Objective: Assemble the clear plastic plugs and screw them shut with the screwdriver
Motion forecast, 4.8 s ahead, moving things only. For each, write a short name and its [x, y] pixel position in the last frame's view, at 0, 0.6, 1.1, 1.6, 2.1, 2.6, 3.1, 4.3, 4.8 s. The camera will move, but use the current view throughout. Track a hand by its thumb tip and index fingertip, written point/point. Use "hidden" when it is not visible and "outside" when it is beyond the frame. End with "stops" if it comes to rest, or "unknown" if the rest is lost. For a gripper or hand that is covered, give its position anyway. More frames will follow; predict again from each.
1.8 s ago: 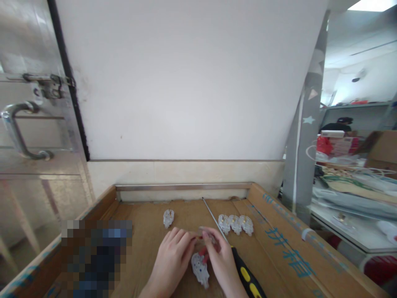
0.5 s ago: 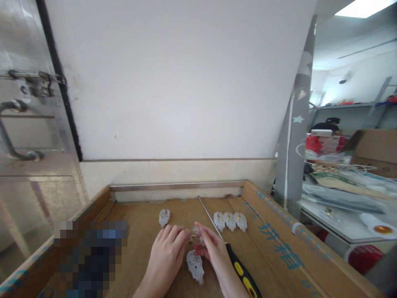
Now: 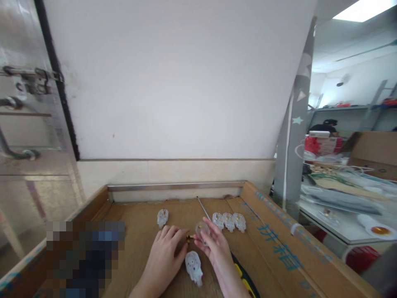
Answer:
clear plastic plug half: [202, 230] [201, 231] [193, 231] [193, 233] [192, 234] [199, 228] [203, 225] [187, 236] [187, 238]
small brass plug pin: [191, 238] [191, 237] [189, 236] [188, 235] [189, 236] [189, 237] [189, 231] [183, 233] [185, 232]
left hand: [184, 241]/[191, 232] [185, 237]/[186, 237] [187, 237]/[188, 241] [185, 238]/[186, 241] [185, 238]/[185, 240] [181, 237]/[186, 233] [183, 233]/[186, 236] [184, 232]/[179, 243] [185, 233]/[181, 239]
right hand: [201, 229]/[202, 218] [199, 229]/[202, 221] [191, 237]/[194, 222] [194, 233]/[193, 222] [195, 232]/[191, 224] [202, 227]/[202, 219] [201, 231]/[206, 220] [184, 245]/[188, 230] [185, 248]/[189, 228]

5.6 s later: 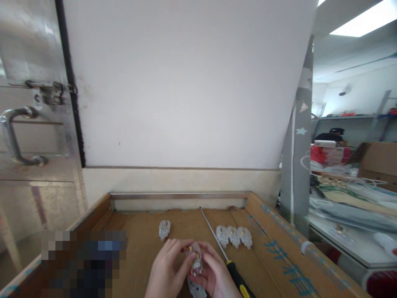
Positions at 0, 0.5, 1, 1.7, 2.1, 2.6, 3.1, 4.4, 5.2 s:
clear plastic plug half: [196, 258] [208, 246] [204, 248] [193, 254] [192, 249] stops
whitish plastic plug cover: [197, 288] [197, 288] [187, 254] [189, 255] [187, 250] [192, 239] stops
small brass plug pin: [191, 249] [208, 244] [211, 247] [202, 246] [197, 246] [194, 247] [190, 253] hidden [191, 255]
left hand: [194, 254]/[194, 244] [201, 291]/[201, 251] [185, 274]/[187, 231] [190, 270]/[191, 231] [189, 264]/[189, 231] [189, 252]/[190, 232] [184, 251]/[190, 238] stops
right hand: [202, 251]/[196, 245] [210, 242]/[206, 238] [207, 247]/[206, 239] [196, 252]/[194, 242] [197, 252]/[195, 235] [196, 250]/[195, 235] [197, 250]/[193, 239] [200, 252]/[197, 242] [199, 253]/[196, 240]

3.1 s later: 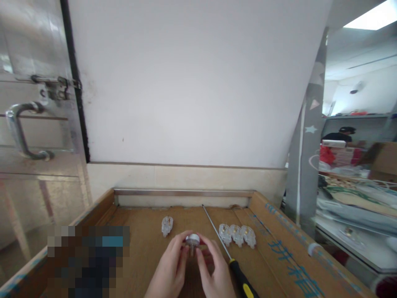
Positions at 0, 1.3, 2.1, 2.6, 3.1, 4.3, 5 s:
clear plastic plug half: [193, 243] [197, 244] [195, 243] [194, 242] [192, 242] [197, 250] [201, 248]
whitish plastic plug cover: [193, 238] [198, 241] [195, 240] [195, 237] [191, 241] [197, 248] [202, 252]
small brass plug pin: [193, 250] hidden [194, 252] [194, 248] [194, 240] hidden [201, 239]
left hand: [187, 248]/[193, 235] [189, 251]/[196, 237] [188, 251]/[193, 236] [190, 254]/[193, 234] [192, 253]/[191, 230] [190, 252]/[194, 243] [189, 256]/[196, 240]
right hand: [200, 248]/[196, 236] [203, 249]/[200, 239] [201, 251]/[199, 237] [202, 250]/[198, 234] [196, 255]/[197, 232] [193, 257]/[189, 246] [210, 256]/[204, 243]

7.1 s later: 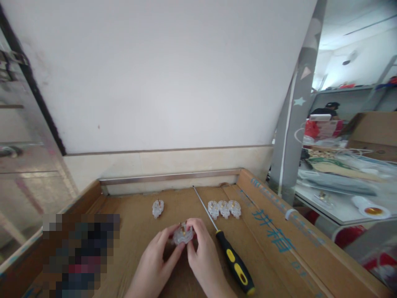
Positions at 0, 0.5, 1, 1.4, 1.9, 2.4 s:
clear plastic plug half: [183, 234] [180, 230] [175, 232] [175, 228] [176, 230] [177, 239]
whitish plastic plug cover: [183, 238] [180, 232] [174, 233] [175, 230] [176, 232] [177, 242]
left hand: [182, 241]/[183, 228] [173, 240]/[174, 225] [174, 239]/[172, 222] [172, 237]/[174, 224] [176, 238]/[172, 230] [178, 244]/[177, 228]
right hand: [194, 241]/[185, 231] [185, 234]/[181, 222] [184, 231]/[180, 225] [185, 235]/[180, 218] [184, 242]/[179, 220] [187, 247]/[177, 231]

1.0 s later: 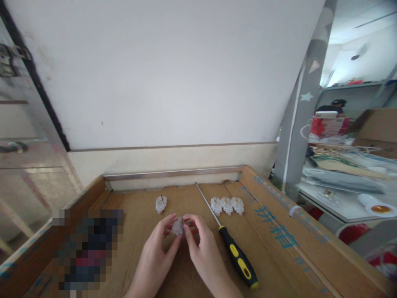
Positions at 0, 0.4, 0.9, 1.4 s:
whitish plastic plug cover: [177, 228] [178, 225] [179, 227] [180, 236]
left hand: [178, 234]/[175, 217] [176, 232]/[177, 220] [180, 233]/[176, 225] [182, 239]/[181, 223]
right hand: [187, 226]/[183, 220] [188, 230]/[184, 214] [187, 237]/[182, 215] [191, 242]/[180, 226]

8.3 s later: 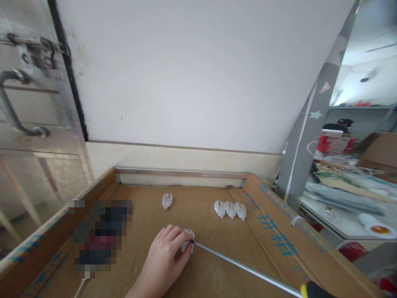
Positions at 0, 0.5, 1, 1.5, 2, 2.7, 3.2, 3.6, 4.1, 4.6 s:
black and yellow screwdriver: hidden hidden [235, 205] [220, 195] [221, 195] [224, 202] [220, 200] [220, 200] [218, 198] [216, 196]
small metal screw: [192, 241] [189, 239] [181, 235] [180, 235] [184, 235] [183, 235] [184, 238] [184, 236] [179, 238] [180, 234]
left hand: [189, 242]/[194, 243] [187, 241]/[191, 240] [188, 247]/[189, 232] [188, 246]/[190, 233] [188, 242]/[189, 238] [186, 236]/[188, 240] [187, 238]/[191, 239] [188, 238]/[191, 240] [188, 247]/[190, 230] [188, 247]/[190, 232]

